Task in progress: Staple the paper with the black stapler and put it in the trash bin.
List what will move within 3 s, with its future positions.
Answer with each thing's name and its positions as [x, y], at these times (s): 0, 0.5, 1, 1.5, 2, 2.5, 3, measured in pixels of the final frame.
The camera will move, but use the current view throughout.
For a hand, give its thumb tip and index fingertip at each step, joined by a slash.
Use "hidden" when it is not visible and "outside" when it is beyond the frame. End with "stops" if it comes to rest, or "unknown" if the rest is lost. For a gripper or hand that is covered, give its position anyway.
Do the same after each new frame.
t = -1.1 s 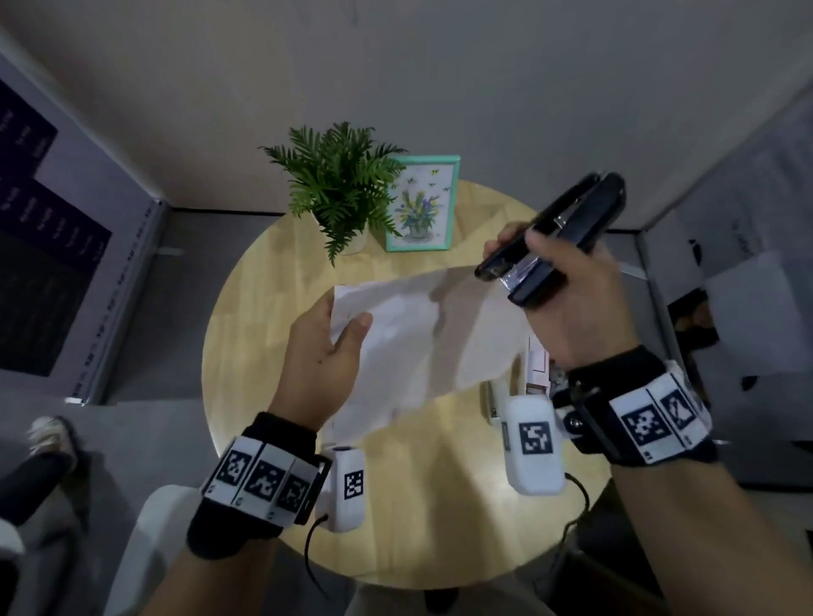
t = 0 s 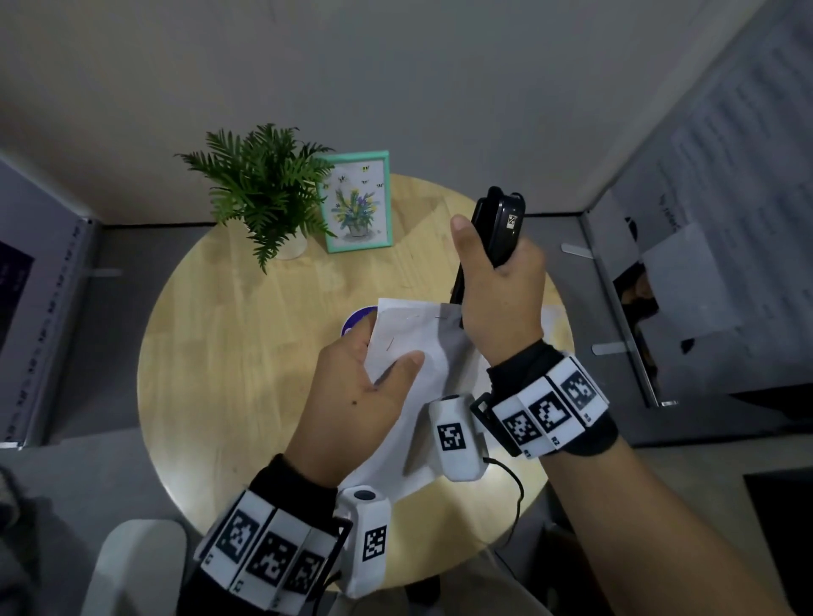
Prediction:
white sheet of paper: [419, 368] [423, 350] [447, 337] [443, 336] [288, 349] [135, 403] [18, 444]
black stapler: [490, 241] [551, 269] [511, 306] [507, 305] [435, 316] [396, 353] [366, 381]
left hand: [416, 350]/[432, 325] [368, 358]/[402, 317] [407, 378]/[423, 343] [389, 377]/[418, 332] [220, 390]/[217, 413] unknown
right hand: [459, 215]/[481, 262] [525, 236]/[524, 250] [452, 326]/[469, 304] [447, 318]/[466, 303] [421, 313]/[434, 303] [392, 376]/[406, 353] [222, 415]/[235, 353]

